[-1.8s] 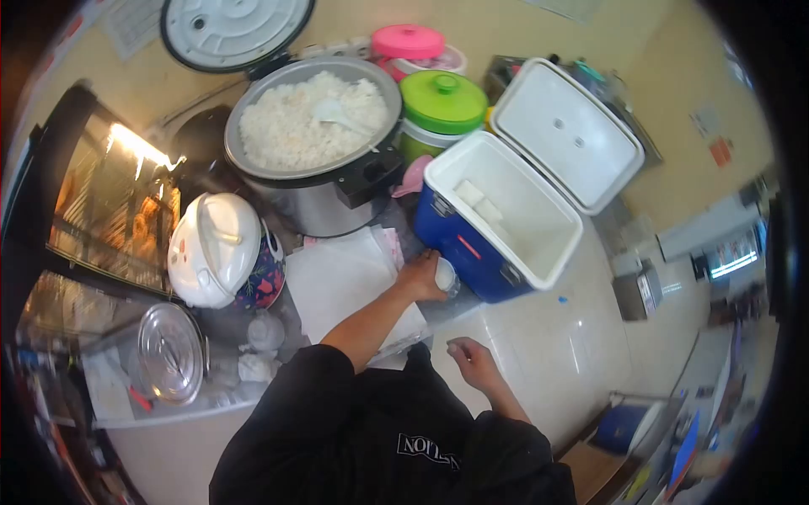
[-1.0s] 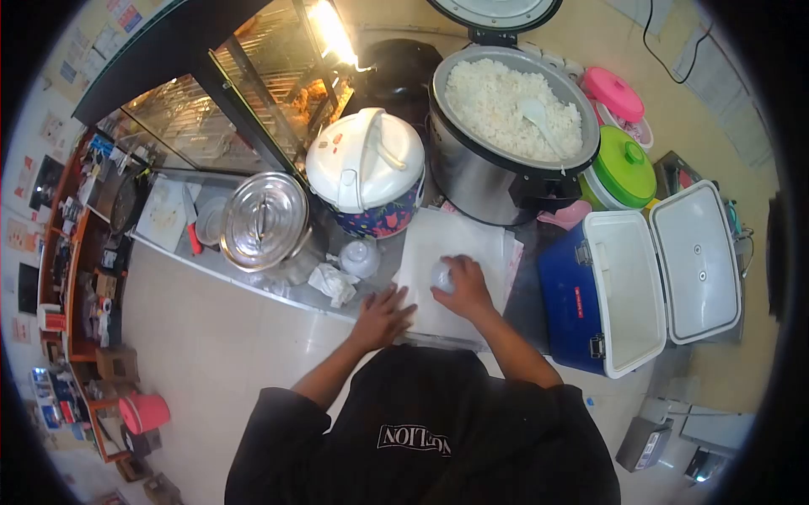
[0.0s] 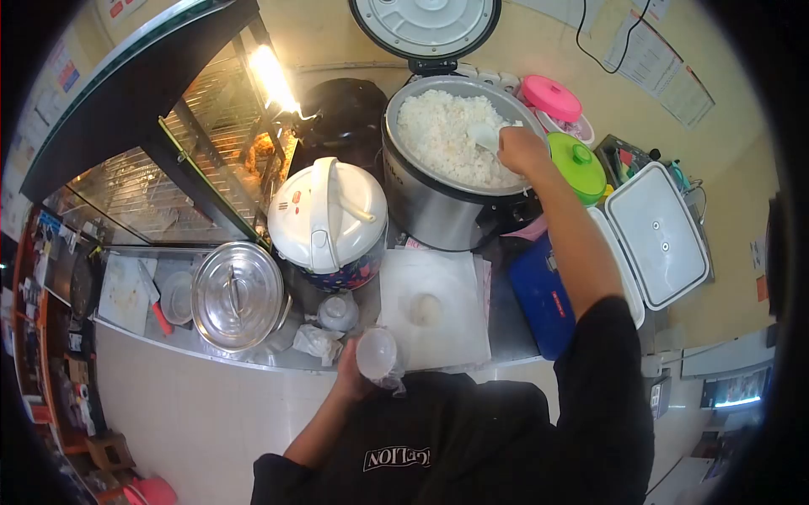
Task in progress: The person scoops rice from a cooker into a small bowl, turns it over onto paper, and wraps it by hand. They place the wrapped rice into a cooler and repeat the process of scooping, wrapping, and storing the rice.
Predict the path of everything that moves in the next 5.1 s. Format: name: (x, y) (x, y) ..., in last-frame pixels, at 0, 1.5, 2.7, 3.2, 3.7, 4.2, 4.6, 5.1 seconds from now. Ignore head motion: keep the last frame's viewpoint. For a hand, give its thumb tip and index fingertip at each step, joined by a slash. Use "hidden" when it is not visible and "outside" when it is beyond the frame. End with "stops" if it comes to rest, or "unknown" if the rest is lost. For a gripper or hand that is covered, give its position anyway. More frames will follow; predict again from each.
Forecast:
small plastic-lined rice bowl: (377, 355) (369, 358) (402, 145) (440, 134) (465, 128) (455, 109) (414, 89) (398, 98)
white rice paddle: (487, 135) (428, 144) (488, 137) (484, 127) (479, 118) (473, 108) (454, 133) (465, 177)
molded portion of white rice: hidden hidden hidden hidden hidden hidden (417, 80) (402, 94)
left hand: (344, 336)/(382, 329) (335, 345)/(365, 334) (426, 142)/(395, 118) (459, 155)/(437, 146) (450, 87)/(448, 111) (429, 87)/(459, 89) (392, 71)/(417, 73) (375, 77)/(402, 80)
right hand: (501, 153)/(504, 145) (455, 138)/(430, 137) (512, 139)/(498, 130) (494, 172)/(492, 176) (491, 135)/(481, 120) (488, 116)/(500, 127) (481, 141)/(472, 132) (491, 171)/(475, 168)

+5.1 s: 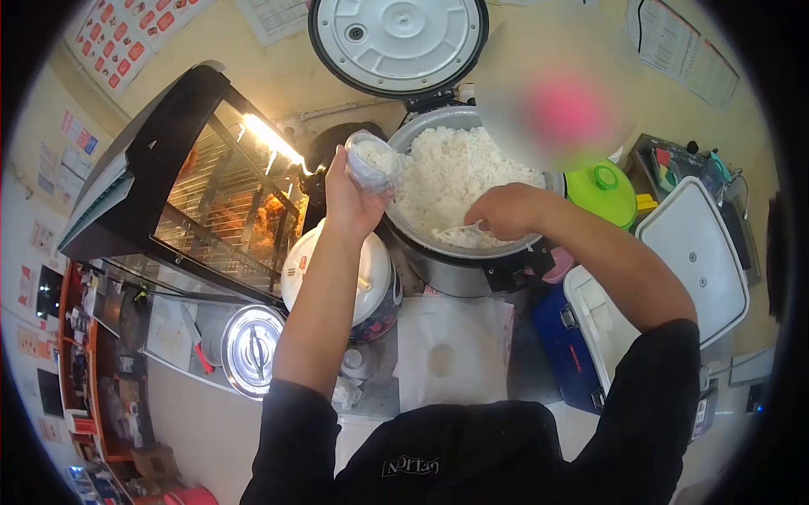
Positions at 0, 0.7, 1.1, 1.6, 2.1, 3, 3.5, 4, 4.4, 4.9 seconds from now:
small plastic-lined rice bowl: (372, 163) (441, 177) (439, 174) (430, 176) (433, 180) (425, 186) (421, 194) (411, 204) (406, 225) (387, 248)
white rice paddle: (463, 234) (463, 173) (489, 138) (478, 138) (445, 154) (449, 171) (449, 148) (421, 197) (432, 198) (436, 152)
molded portion of white rice: (375, 157) (445, 170) (443, 161) (434, 166) (438, 177) (423, 178) (425, 185) (409, 199) (405, 220) (388, 240)
left hand: (341, 146)/(374, 140) (417, 150)/(445, 146) (406, 151)/(442, 145) (402, 152)/(435, 146) (402, 156)/(438, 148) (395, 157)/(436, 154) (392, 166)/(422, 157) (374, 178)/(416, 167) (369, 194)/(417, 183) (349, 233)/(390, 214)
right hand: (488, 228)/(471, 224) (497, 201)/(482, 171) (512, 159)/(519, 173) (493, 148)/(505, 171) (467, 160)/(497, 185) (464, 177)/(484, 191) (474, 150)/(491, 178) (445, 197)/(479, 227) (455, 211)/(487, 221) (448, 179)/(471, 179)

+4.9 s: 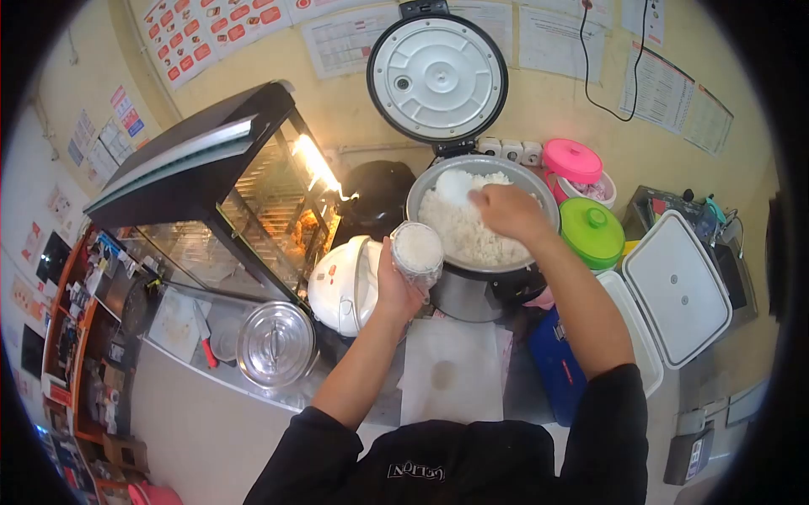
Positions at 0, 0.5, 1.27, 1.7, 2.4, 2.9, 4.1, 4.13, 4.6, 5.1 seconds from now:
small plastic-lined rice bowl: (416, 252) (462, 375) (524, 385) stops
white rice paddle: (458, 189) (490, 216) stops
white wrapping paper sheet: (450, 371) (450, 371) (447, 374) (447, 378) (445, 393) (444, 396) (445, 402) (441, 398) (443, 392) (451, 386)
molded portion of white rice: (417, 246) (462, 373) (525, 383) stops
left hand: (388, 237)/(421, 227) (446, 368)/(461, 374) (418, 410)/(420, 405) (422, 399)/(422, 393) (406, 386)/(406, 392) (408, 374)/(408, 362) (428, 409)/(426, 387) (424, 404)/(417, 381) (422, 401)/(424, 390) (427, 377)/(429, 373)
right hand: (468, 202)/(485, 207) (448, 396)/(475, 332) (457, 409)/(462, 404) (466, 407)/(472, 395) (475, 395)/(482, 400) (455, 366)/(456, 352) (446, 397)/(441, 390) (446, 399)/(442, 392) (438, 410)/(444, 394) (455, 389)/(465, 379)

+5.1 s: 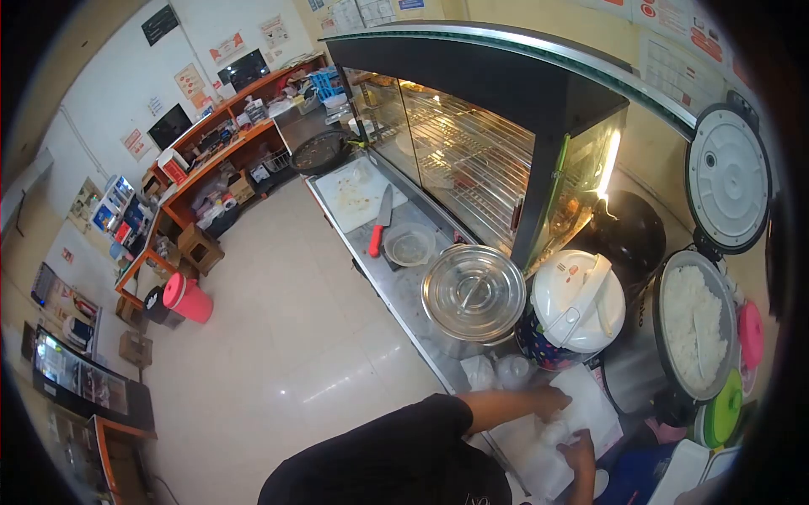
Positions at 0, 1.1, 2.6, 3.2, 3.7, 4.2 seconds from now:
white wrapping paper sheet: (552, 438) (548, 428) hidden outside outside outside
left hand: (551, 417)/(554, 415) (559, 417)/(549, 418) outside/(651, 477) (611, 497)/(626, 479) (659, 491)/(665, 484) outside
right hand: (558, 445)/(569, 443) (552, 440)/(553, 433) unknown

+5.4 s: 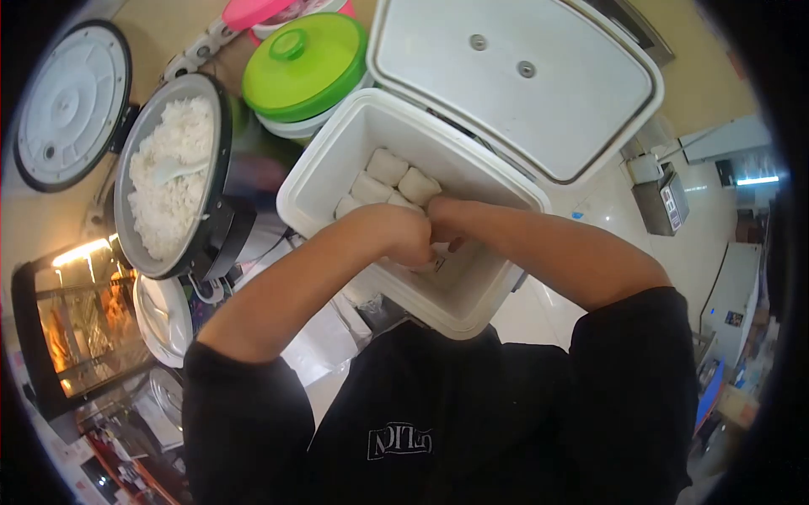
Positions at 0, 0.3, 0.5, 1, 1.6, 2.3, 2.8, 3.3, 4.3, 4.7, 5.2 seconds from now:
small plastic-lined rice bowl: (368, 300) (368, 300) (368, 300) (359, 285) (283, 383) (272, 336) (282, 327) (338, 289) stops
white wrapping paper sheet: (439, 246) (425, 229) (421, 232) hidden hidden hidden hidden hidden hidden hidden hidden
white wrapping paper sheet: (316, 338) (316, 338) (316, 338) (316, 338) (316, 338) (316, 338) (316, 338) (251, 367) (253, 364) (248, 370) (248, 371)
molded portion of white rice: (358, 284) (358, 284) (358, 284) (361, 283) (286, 381) (277, 332) (284, 326) stops
left hand: (424, 262)/(409, 257) (282, 285)/(286, 293) (355, 321)/(325, 300) (376, 299)/(339, 264) (311, 397)/(260, 350) (290, 376)/(275, 360) (294, 382)/(286, 366) (287, 378)/(288, 369) (287, 370)/(288, 367) (299, 384)/(294, 378) (295, 377)/(295, 374)
right hand: (422, 248)/(435, 237) (412, 247)/(441, 211) (412, 272)/(435, 212) (402, 249)/(433, 224) (287, 344)/(302, 356) (284, 347)/(263, 324) (288, 338)/(276, 307) (324, 361)/(316, 348) (322, 359)/(319, 348) (315, 371)/(313, 365) (314, 381)/(313, 368)

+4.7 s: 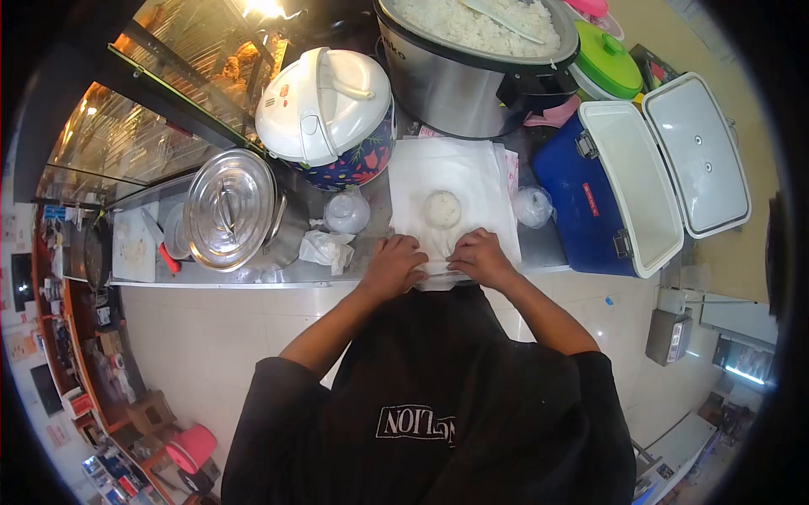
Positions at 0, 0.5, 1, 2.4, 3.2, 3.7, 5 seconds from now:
white wrapping paper sheet: (444, 210) (444, 210) (444, 209) (445, 235) (441, 246) (439, 244) (437, 224)
left hand: (423, 274)/(422, 266) (421, 266)/(421, 263) (420, 253)/(421, 242) (443, 275)/(433, 237) (425, 261)/(414, 236) (415, 255)/(415, 242) (437, 185)/(427, 206)
right hand: (453, 269)/(455, 262) (450, 278)/(451, 266) (484, 255)/(483, 244) (448, 194)/(446, 167) (458, 250)/(447, 231) (460, 255)/(459, 239) (451, 216)/(454, 213)

